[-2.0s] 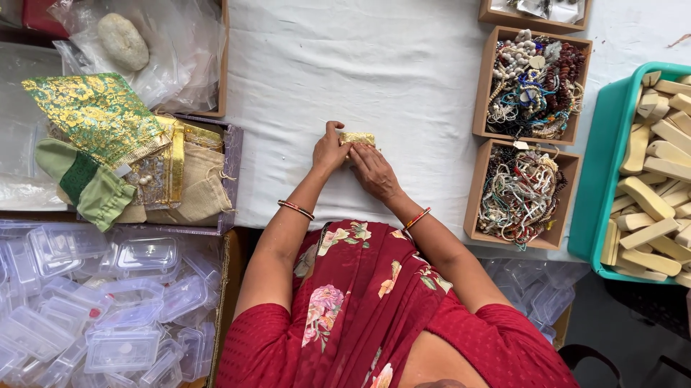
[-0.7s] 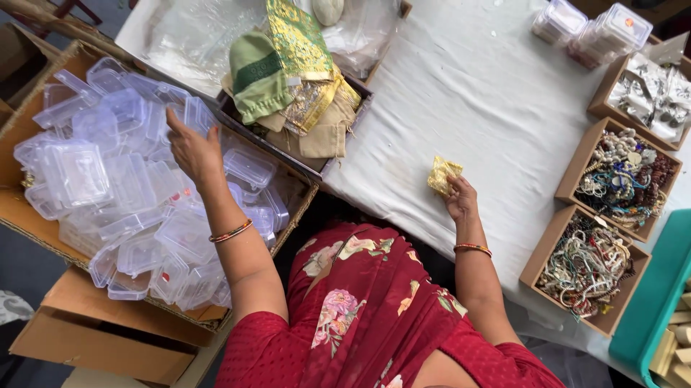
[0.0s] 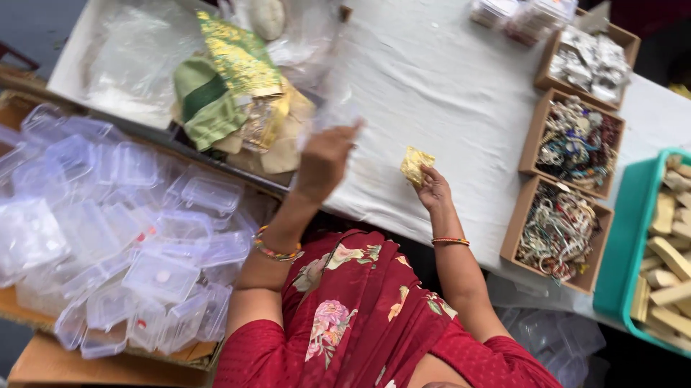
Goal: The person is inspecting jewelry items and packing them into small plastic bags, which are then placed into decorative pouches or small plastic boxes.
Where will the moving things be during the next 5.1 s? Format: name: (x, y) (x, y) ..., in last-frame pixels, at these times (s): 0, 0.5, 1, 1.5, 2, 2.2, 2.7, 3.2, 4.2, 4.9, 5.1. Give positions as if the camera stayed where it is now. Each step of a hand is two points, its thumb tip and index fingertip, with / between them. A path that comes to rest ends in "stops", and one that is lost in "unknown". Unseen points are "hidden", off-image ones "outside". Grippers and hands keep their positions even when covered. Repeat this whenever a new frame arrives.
small gold fabric pouch: (417, 165) (430, 169) (385, 134) (382, 148) (378, 142) (382, 144) (385, 147) hidden hidden hidden hidden
clear plastic box with red dot sticker: (337, 110) (381, 138) (378, 149) (383, 145) (381, 139) (383, 138) (383, 140) (378, 159) (390, 149) (491, 11) outside
left hand: (348, 144)/(358, 128) (400, 169)/(410, 151) (369, 157)/(364, 142) (374, 156)/(370, 147) (375, 154)/(377, 135) (377, 148)/(378, 137) (377, 147)/(377, 105) (381, 169)/(386, 137) (372, 163)/(376, 133) (383, 140)/(383, 120) (383, 138)/(383, 119)
right hand: (424, 165)/(422, 161) (439, 169)/(437, 165) (392, 136)/(391, 127) (382, 147)/(385, 138) (385, 140)/(385, 137) (392, 142)/(386, 136) (393, 144)/(425, 109) (381, 171)/(387, 154) (398, 158)/(410, 140) (503, 5)/outside outside

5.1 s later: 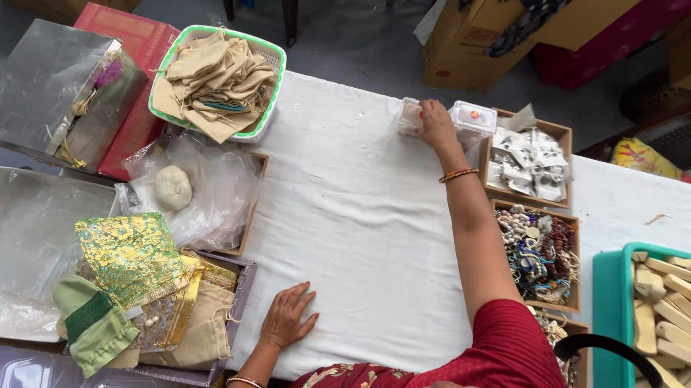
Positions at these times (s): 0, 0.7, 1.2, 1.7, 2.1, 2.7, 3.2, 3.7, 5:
black beaded bracelet: hidden hidden hidden hidden hidden hidden outside (359, 294) (350, 310)
left hand: (315, 314)/(312, 292) (313, 316)/(310, 295) (320, 358)/(323, 337) (332, 360)/(335, 339) (332, 340)/(325, 305) (334, 346)/(325, 312) (332, 346)/(321, 313) (331, 329)/(324, 308) (359, 323)/(360, 317)
right hand: (418, 130)/(421, 104) (384, 174)/(392, 158) (378, 337)/(385, 317) outside/(446, 387) (554, 365)/(554, 361) (566, 344)/(570, 346) (550, 344)/(546, 341) (422, 304)/(423, 296) (365, 325)/(366, 321)

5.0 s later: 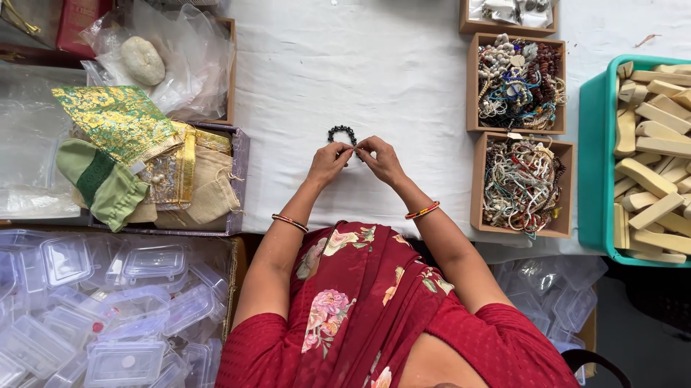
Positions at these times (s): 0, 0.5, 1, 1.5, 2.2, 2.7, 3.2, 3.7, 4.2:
black beaded bracelet: (341, 135) (346, 141) (350, 148) (352, 142) (357, 144) (354, 144) (358, 143) (362, 161) (356, 162)
left hand: (352, 150)/(353, 148) (351, 149)/(352, 155) (352, 150)/(357, 151) (350, 147)/(353, 143) (350, 143)/(355, 138) (352, 136)/(355, 131) (353, 142)/(348, 143) (353, 151)/(348, 156) (355, 150)/(355, 158)
right hand: (358, 151)/(358, 148) (358, 152)/(357, 150) (361, 152)/(360, 149) (357, 150)/(357, 148) (358, 146)/(357, 143) (359, 140)/(357, 139) (362, 147)/(365, 149) (378, 159)/(381, 153) (360, 155)/(361, 149)

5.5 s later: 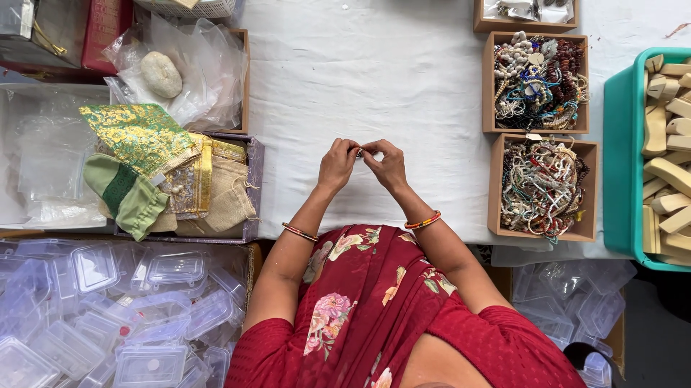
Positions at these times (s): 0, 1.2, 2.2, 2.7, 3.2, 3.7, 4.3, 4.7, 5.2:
black beaded bracelet: (360, 154) (368, 155) (366, 128) (353, 133) (353, 134) (371, 129) (419, 132) (393, 133) (407, 139)
left hand: (358, 149)/(356, 148) (357, 151)/(362, 155) (307, 129)/(295, 120) (331, 154)/(319, 128) (331, 152)/(322, 127) (332, 154)/(318, 126) (342, 151)/(330, 121) (352, 157)/(358, 141) (378, 161)/(376, 130)
right hand: (363, 152)/(363, 148) (362, 158)/(365, 156) (425, 121)/(433, 120) (370, 151)/(368, 127) (406, 132)/(403, 131) (343, 153)/(344, 127) (384, 155)/(391, 128) (412, 148)/(412, 127) (413, 149)/(427, 124)

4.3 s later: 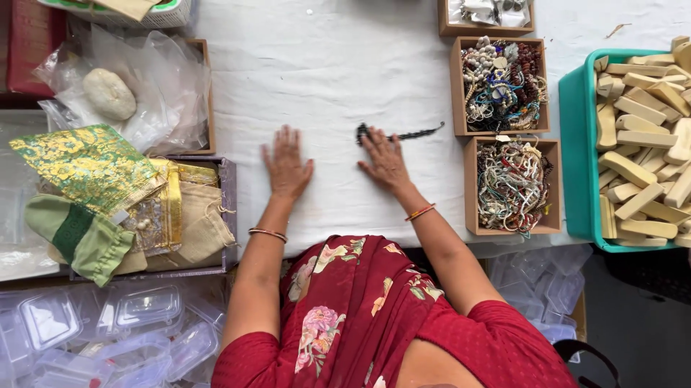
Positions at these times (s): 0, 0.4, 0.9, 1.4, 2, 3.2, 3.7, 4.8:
black beaded bracelet: (391, 136) (366, 138) (380, 143) (380, 141) (366, 133) (360, 137) (362, 141) (351, 152)
left hand: (315, 159)/(301, 129) (326, 163)/(330, 147) (353, 167)/(348, 136) (355, 157)/(346, 123) (323, 162)/(314, 136) (309, 153)/(305, 136) (304, 151)/(308, 143) (306, 154)/(309, 150)
right hand: (358, 160)/(363, 132) (385, 152)/(385, 131) (386, 153)/(398, 127) (406, 148)/(418, 130) (334, 162)/(344, 128) (407, 142)/(413, 129) (422, 134)/(421, 127) (400, 152)/(395, 145)

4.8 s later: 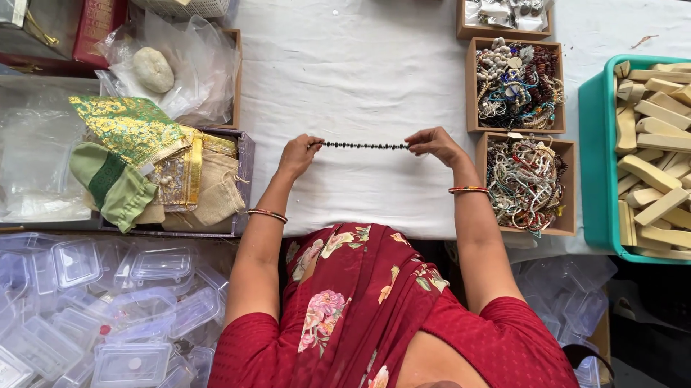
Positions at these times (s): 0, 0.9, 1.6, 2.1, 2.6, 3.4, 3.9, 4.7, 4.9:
black beaded bracelet: (363, 145) (356, 130) (361, 126) (355, 130) (340, 136) (349, 135) (348, 135) (334, 124) (334, 123)
left hand: (320, 145)/(323, 142) (331, 151)/(318, 123) (323, 142)/(322, 130) (335, 132)/(339, 135) (330, 127)/(329, 122) (344, 137)/(339, 134) (346, 123)/(349, 130) (331, 115)/(333, 118) (337, 122)/(336, 121)
right hand: (409, 147)/(405, 141) (381, 143)/(391, 115) (331, 149)/(328, 123) (337, 133)/(335, 129) (338, 141)/(343, 133) (349, 135)/(352, 130) (354, 124)/(350, 125) (342, 139)/(343, 136) (340, 137)/(336, 138)

